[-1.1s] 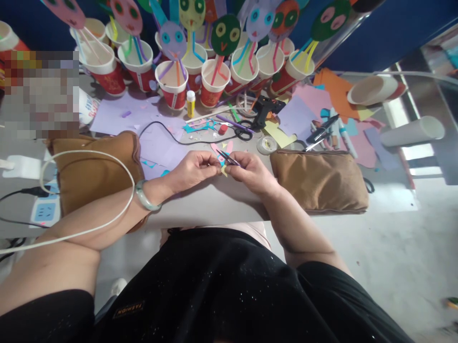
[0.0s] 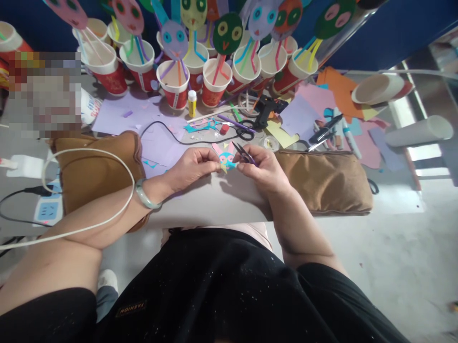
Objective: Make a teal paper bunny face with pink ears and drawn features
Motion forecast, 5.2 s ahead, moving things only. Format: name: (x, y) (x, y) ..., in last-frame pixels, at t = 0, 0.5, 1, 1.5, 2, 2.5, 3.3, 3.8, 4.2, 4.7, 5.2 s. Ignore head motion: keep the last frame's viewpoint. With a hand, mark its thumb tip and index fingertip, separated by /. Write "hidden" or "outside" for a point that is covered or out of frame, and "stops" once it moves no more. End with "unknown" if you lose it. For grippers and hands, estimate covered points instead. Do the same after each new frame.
small dark scissors: (243, 153) (239, 157) (236, 158) (233, 159) (236, 158) (236, 158) (249, 165) (237, 156) (237, 156) (237, 153) (223, 157)
small yellow paper piece: (223, 168) (219, 161) (221, 164) (222, 162) (223, 163) (223, 164) (221, 158) (222, 162) (222, 161) (221, 160) (219, 153)
left hand: (222, 167)/(219, 168) (220, 158)/(214, 160) (222, 162)/(218, 164) (223, 165)/(218, 167) (224, 167)/(217, 167) (224, 168)/(218, 168) (224, 158)/(217, 161) (227, 160)/(219, 161) (225, 164)/(218, 165) (227, 157)/(217, 162) (223, 149)/(215, 157)
right hand: (232, 163)/(238, 163) (224, 166)/(230, 163) (225, 167)/(232, 168) (224, 169)/(230, 170) (224, 170)/(230, 166) (225, 168)/(233, 169) (231, 172)/(240, 171) (224, 160)/(229, 163) (224, 162)/(232, 165) (241, 150)/(232, 163) (219, 165)/(220, 170)

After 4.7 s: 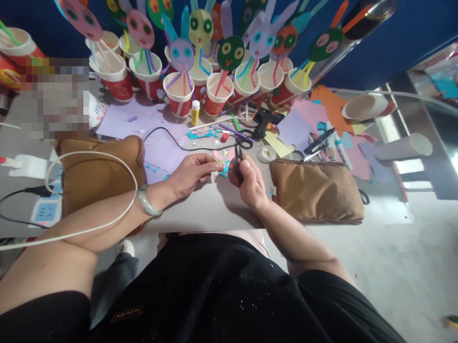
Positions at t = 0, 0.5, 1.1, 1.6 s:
small dark scissors: (238, 161) (223, 164) stops
right hand: (242, 158)/(232, 170) (220, 171)/(220, 176) stops

